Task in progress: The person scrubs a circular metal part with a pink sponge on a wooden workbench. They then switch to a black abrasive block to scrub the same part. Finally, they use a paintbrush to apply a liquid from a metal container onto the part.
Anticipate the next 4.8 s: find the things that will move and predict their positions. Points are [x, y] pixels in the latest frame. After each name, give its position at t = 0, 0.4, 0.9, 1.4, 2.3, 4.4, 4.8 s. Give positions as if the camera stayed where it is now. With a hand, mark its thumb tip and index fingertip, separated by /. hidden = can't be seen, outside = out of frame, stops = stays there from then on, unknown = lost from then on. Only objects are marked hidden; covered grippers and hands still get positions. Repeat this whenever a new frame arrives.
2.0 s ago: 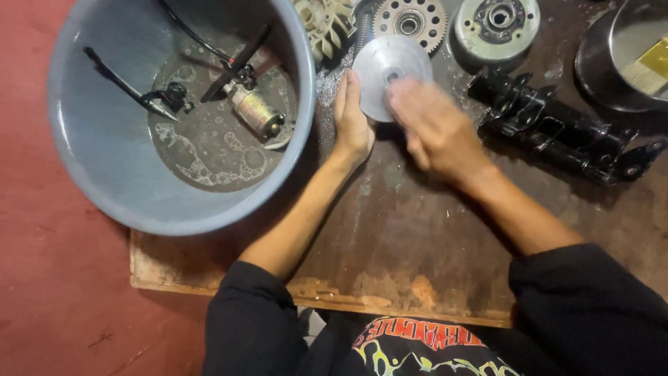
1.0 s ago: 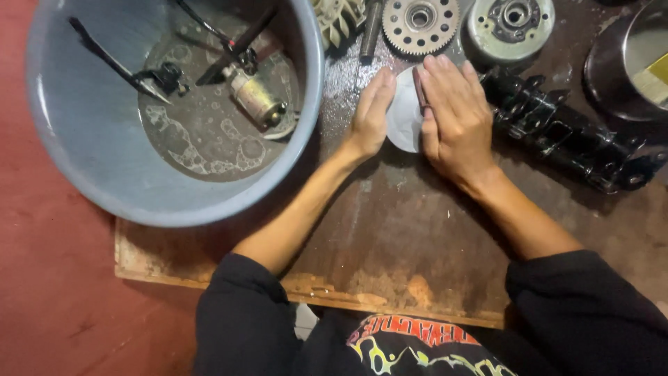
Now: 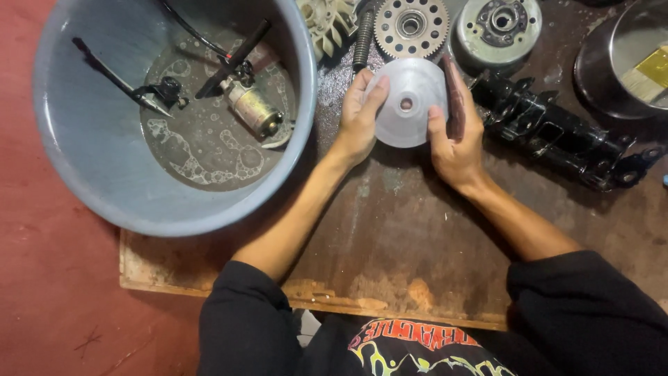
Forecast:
silver metal pulley disc: [406, 103] [409, 110] [417, 128] stops
folded reddish sandpaper: [453, 96] [466, 105] [453, 110] [457, 123] [459, 108] hidden hidden
dark-rimmed metal clutch drum: hidden hidden [391, 2] [391, 2] outside [432, 83] [426, 100]
left hand: [384, 81]/[383, 92] [392, 87]/[387, 97] [449, 64]/[439, 29] [481, 66]/[581, 5] outside [422, 41]/[442, 75] [434, 61]/[461, 80]
right hand: [434, 107]/[451, 61] [436, 94]/[435, 80] [451, 101]/[445, 83] [456, 121]/[457, 89] [455, 111]/[453, 79] unknown

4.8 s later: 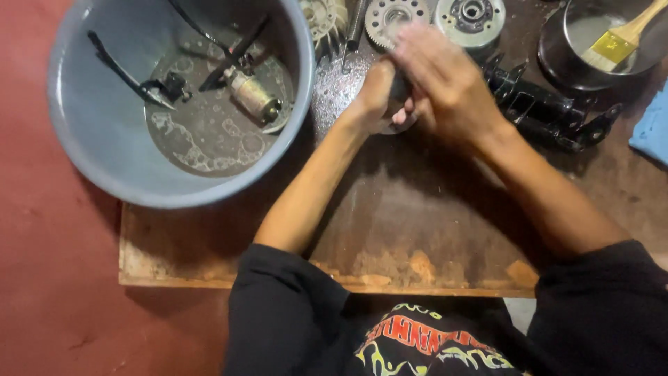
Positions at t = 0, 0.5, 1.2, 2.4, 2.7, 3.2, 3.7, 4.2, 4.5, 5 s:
folded reddish sandpaper: hidden [423, 16] [410, 37] [385, 118] [423, 98] [409, 106] [407, 76] [405, 46] [393, 62] hidden
dark-rimmed metal clutch drum: [397, 86] [405, 75] [413, 79] [398, 90] [395, 105] [390, 97] [391, 97] [389, 90] [387, 92] [395, 98]
left hand: [401, 52]/[426, 68] [397, 46]/[421, 77] [419, 60]/[431, 71] [387, 79]/[409, 88] [406, 97]/[416, 95] [391, 76]/[412, 93] [391, 72]/[407, 87] [381, 73]/[406, 98] [390, 95]/[406, 95] [396, 83]/[417, 102]
right hand: [430, 79]/[403, 46] [433, 51]/[418, 40] [427, 48]/[417, 16] [399, 108]/[379, 92] [414, 84]/[401, 68] [403, 80]/[387, 67] [417, 67]/[396, 54] [416, 61]/[397, 45] [403, 78]/[380, 63] [417, 74]/[397, 57]

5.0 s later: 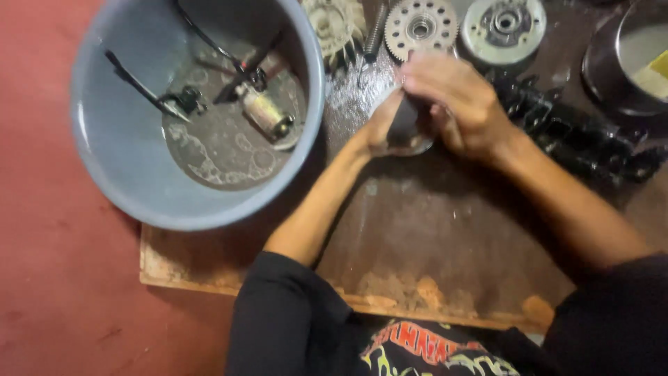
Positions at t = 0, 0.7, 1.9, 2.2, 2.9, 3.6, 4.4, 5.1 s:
folded reddish sandpaper: hidden hidden hidden hidden hidden [427, 75] [420, 97] [413, 98]
left hand: [410, 93]/[431, 113] [408, 88]/[420, 110] [416, 84]/[441, 93] [419, 89]/[435, 106] [412, 96]/[433, 100] [410, 87]/[426, 111] [409, 92]/[426, 116] [418, 130]/[429, 104]
right hand: [432, 92]/[411, 73] [412, 96]/[395, 83] [420, 101]/[409, 81] [431, 94]/[413, 77] [421, 109]/[408, 96] [431, 91]/[419, 56] [418, 91]/[413, 77] [401, 110]/[394, 102]

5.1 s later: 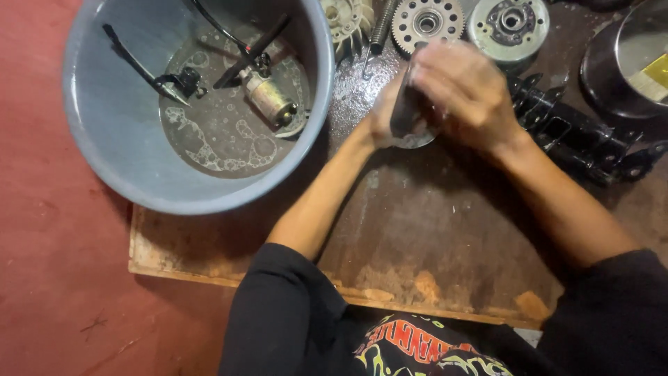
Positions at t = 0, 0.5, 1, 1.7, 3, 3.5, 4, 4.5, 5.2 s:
folded reddish sandpaper: [426, 89] [414, 143] [413, 139] [416, 116] [408, 111] [420, 87] [430, 84] [428, 85] [435, 104]
dark-rimmed metal clutch drum: [408, 96] [416, 88] [419, 86] [415, 90] [415, 93] [404, 106] [403, 116] [405, 118] [412, 122]
left hand: [429, 122]/[441, 96] [409, 62]/[433, 90] [411, 64]/[438, 97] [409, 69]/[441, 91] [420, 81]/[439, 93] [411, 83]/[431, 96] [412, 77]/[437, 98] [417, 101]/[434, 97] [427, 103]/[448, 112]
right hand: [413, 100]/[406, 92] [411, 126]/[403, 121] [415, 111]/[405, 105] [414, 119]/[413, 111] [414, 126]/[411, 113] [416, 103]/[410, 84] [413, 150]/[403, 115] [414, 133]/[403, 124] [427, 130]/[426, 85]

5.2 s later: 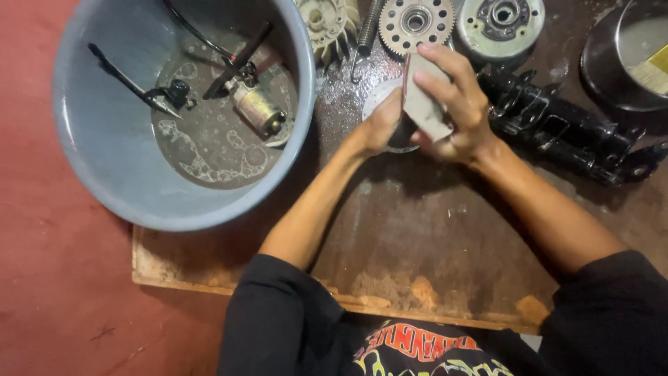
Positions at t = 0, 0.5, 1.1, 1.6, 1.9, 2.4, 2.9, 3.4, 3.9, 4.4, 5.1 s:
folded reddish sandpaper: [425, 98] [411, 98] [428, 83] [433, 60] [397, 94] [391, 113] [391, 118] [399, 91] [406, 72] [409, 68] [390, 119]
dark-rimmed metal clutch drum: [406, 115] [407, 116] [413, 110] [415, 101] [407, 97] [406, 92] [401, 92] [397, 101] [396, 100] [394, 97] [393, 92]
left hand: [420, 95]/[444, 102] [418, 94]/[436, 110] [419, 95]/[438, 97] [422, 98]/[430, 112] [406, 86]/[428, 93] [406, 89]/[424, 90] [395, 75]/[413, 98] [401, 74]/[424, 94] [398, 69]/[426, 95] [398, 68]/[425, 81] [394, 68]/[416, 78]
right hand: [417, 126]/[414, 79] [423, 112]/[408, 96] [438, 88]/[412, 67] [444, 70]/[418, 55] [421, 103]/[398, 89] [397, 123]/[384, 114] [399, 118]/[387, 110] [410, 100]/[398, 89] [406, 95]/[399, 78] [410, 90]/[402, 67] [389, 129]/[379, 126]

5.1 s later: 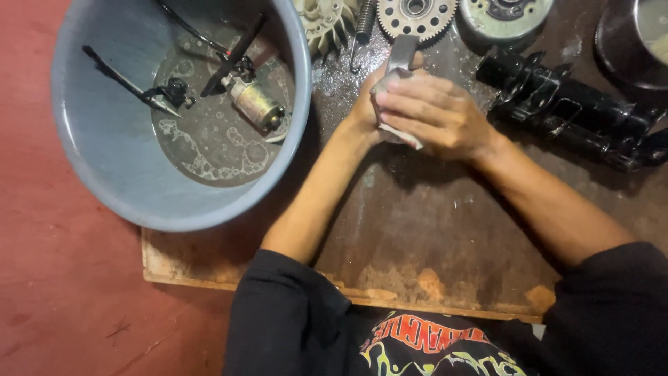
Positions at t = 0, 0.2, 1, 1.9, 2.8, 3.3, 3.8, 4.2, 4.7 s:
folded reddish sandpaper: [395, 110] [397, 96] [412, 73] [423, 62] [420, 70] [395, 113] [444, 45] [401, 101] [421, 58]
dark-rimmed metal clutch drum: [398, 81] [400, 79] [406, 100] [406, 100] [407, 98] [411, 85] [409, 87] [415, 87] [406, 99]
left hand: [399, 56]/[421, 65] [397, 56]/[428, 65] [406, 79]/[432, 86] [422, 117]/[431, 103] [420, 85]/[438, 88] [408, 78]/[427, 89] [411, 71]/[429, 92] [418, 96]/[435, 84] [423, 107]/[432, 87]
right hand: [394, 120]/[383, 117] [396, 100]/[388, 93] [428, 90]/[409, 69] [443, 92]/[422, 64] [444, 98]/[420, 71] [404, 127]/[395, 118] [450, 59]/[423, 45] [412, 123]/[396, 105] [429, 98]/[409, 77]

